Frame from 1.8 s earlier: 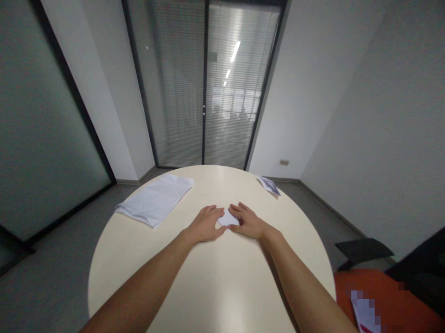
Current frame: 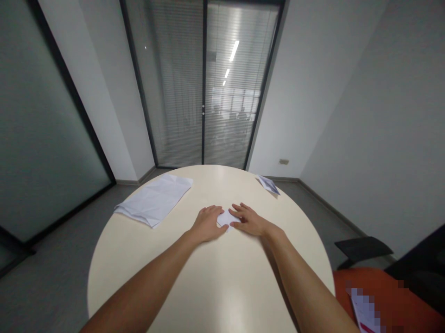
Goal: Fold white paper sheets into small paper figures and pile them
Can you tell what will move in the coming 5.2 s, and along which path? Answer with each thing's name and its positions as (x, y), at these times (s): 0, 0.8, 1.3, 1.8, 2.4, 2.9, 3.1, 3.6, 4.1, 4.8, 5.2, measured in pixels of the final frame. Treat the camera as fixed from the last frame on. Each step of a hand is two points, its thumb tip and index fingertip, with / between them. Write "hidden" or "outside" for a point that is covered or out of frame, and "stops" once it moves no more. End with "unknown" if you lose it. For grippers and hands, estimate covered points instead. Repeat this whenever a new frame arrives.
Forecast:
folded white paper boat: (227, 219) (228, 221) (227, 221) (227, 220) (225, 219) (225, 218) (225, 217) (226, 208) (223, 213) stops
left hand: (227, 226)/(225, 213) (229, 233)/(226, 213) (224, 227)/(225, 214) (219, 219)/(224, 215) (219, 220)/(222, 209) (218, 222)/(221, 205) (218, 218)/(220, 200) (220, 208)/(225, 207) (217, 217)/(222, 216) (220, 220)/(222, 222) (221, 216)/(225, 215)
right hand: (231, 226)/(227, 211) (231, 226)/(228, 210) (234, 222)/(229, 214) (232, 224)/(230, 210) (228, 226)/(226, 211) (227, 226)/(228, 212) (227, 220)/(226, 205) (227, 209)/(225, 205) (228, 218)/(223, 217) (226, 225)/(220, 220) (227, 218)/(222, 216)

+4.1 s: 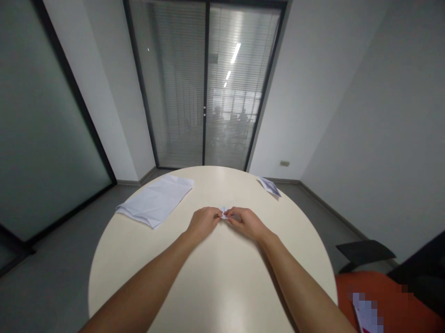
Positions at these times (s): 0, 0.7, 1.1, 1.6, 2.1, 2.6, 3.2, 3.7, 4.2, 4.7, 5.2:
folded white paper boat: (225, 215) (225, 217) (224, 214) (227, 209) (225, 211) (224, 202) (224, 203) (230, 210) (229, 210) (226, 212) (226, 220)
left hand: (218, 218)/(224, 218) (221, 222)/(224, 224) (222, 218)/(226, 217) (225, 209)/(227, 210) (216, 199)/(218, 201) (205, 191)/(205, 194) (207, 193)/(207, 196) (215, 198)/(218, 198) (224, 215)/(229, 203) (220, 210)/(223, 213) (224, 215)/(225, 214)
right hand: (229, 220)/(224, 219) (227, 227)/(221, 222) (228, 220)/(223, 218) (230, 210)/(225, 210) (237, 201)/(235, 202) (245, 197)/(243, 197) (232, 215)/(236, 193) (231, 221)/(230, 195) (232, 214)/(229, 207) (232, 213)/(228, 211) (231, 215)/(226, 214)

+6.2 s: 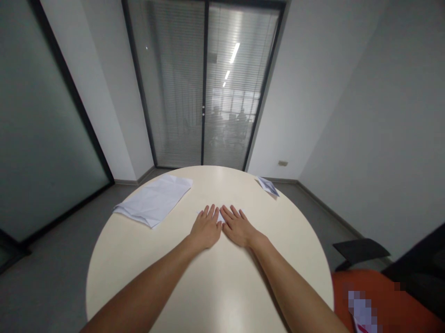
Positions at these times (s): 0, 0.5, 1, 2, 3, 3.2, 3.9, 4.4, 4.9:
left hand: (220, 223)/(218, 210) (217, 220)/(214, 208) (217, 220)/(214, 207) (218, 216)/(217, 212) (218, 215)/(220, 210) (216, 215)/(217, 208) (221, 219)/(217, 208) (207, 215)/(203, 202) (214, 215)/(210, 202)
right hand: (222, 224)/(221, 210) (225, 223)/(224, 210) (228, 223)/(222, 209) (229, 217)/(222, 211) (224, 224)/(218, 210) (221, 225)/(222, 209) (232, 218)/(237, 207) (232, 217)/(237, 206) (232, 219)/(235, 211)

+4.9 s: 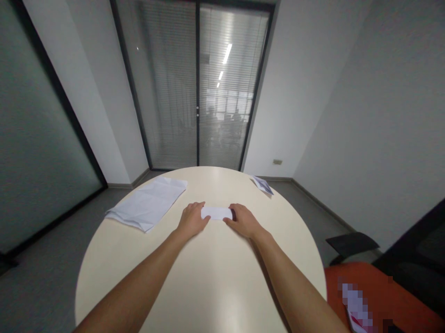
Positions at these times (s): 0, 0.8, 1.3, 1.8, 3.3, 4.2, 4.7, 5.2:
folded white paper boat: (216, 213) (217, 213) (238, 190) (241, 186) (246, 179) (249, 185) stops
creased white paper sheet: (148, 203) (148, 203) (148, 203) (148, 203) (148, 203) (147, 201) (167, 196) (213, 209)
left hand: (208, 216)/(204, 203) (208, 212)/(208, 213) (203, 210)/(204, 205) (202, 210)/(204, 206) (200, 208)/(204, 203) (181, 206)/(175, 200) (194, 205)/(192, 188) (223, 230)/(228, 233)
right hand: (226, 219)/(229, 211) (230, 213)/(225, 213) (252, 201)/(247, 192) (251, 194)/(247, 192) (241, 192)/(239, 191) (233, 208)/(232, 205) (232, 208)/(233, 204) (244, 204)/(249, 195)

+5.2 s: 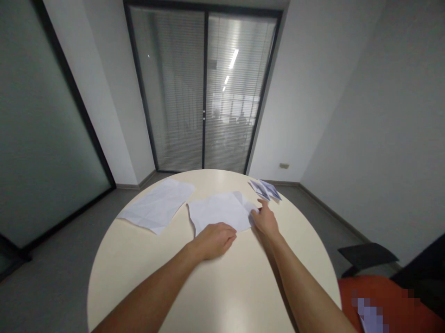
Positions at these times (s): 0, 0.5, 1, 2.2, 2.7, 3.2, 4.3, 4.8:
creased white paper sheet: (221, 214) (227, 223) (235, 236) (236, 234) (230, 233) (230, 235) (228, 233) (226, 233)
left hand: (234, 237)/(238, 240) (220, 230)/(214, 213) (221, 234)/(221, 217) (221, 224)/(216, 212) (215, 220)/(207, 209) (221, 222)/(212, 209) (218, 220)/(211, 208) (214, 217)/(211, 203)
right hand: (254, 210)/(258, 201) (253, 211)/(256, 203) (217, 222)/(219, 214) (224, 216)/(226, 206) (241, 214)/(249, 206) (237, 215)/(248, 206) (235, 215)/(243, 205) (227, 222)/(233, 210)

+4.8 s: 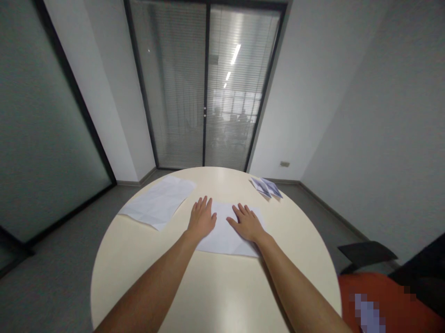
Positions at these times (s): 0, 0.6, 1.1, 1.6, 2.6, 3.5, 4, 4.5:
creased white paper sheet: (226, 228) (227, 223) (225, 221) (225, 219) (231, 223) (236, 211) stops
left hand: (215, 213)/(212, 200) (222, 218)/(216, 205) (223, 223)/(222, 210) (212, 214)/(214, 205) (219, 225)/(222, 213) (210, 210)/(209, 202) (206, 208)/(205, 202) (205, 206)/(204, 200)
right hand: (228, 218)/(234, 206) (238, 214)/(246, 205) (234, 219)/(235, 207) (235, 220)/(237, 208) (246, 212)/(245, 204) (255, 198)/(254, 197) stops

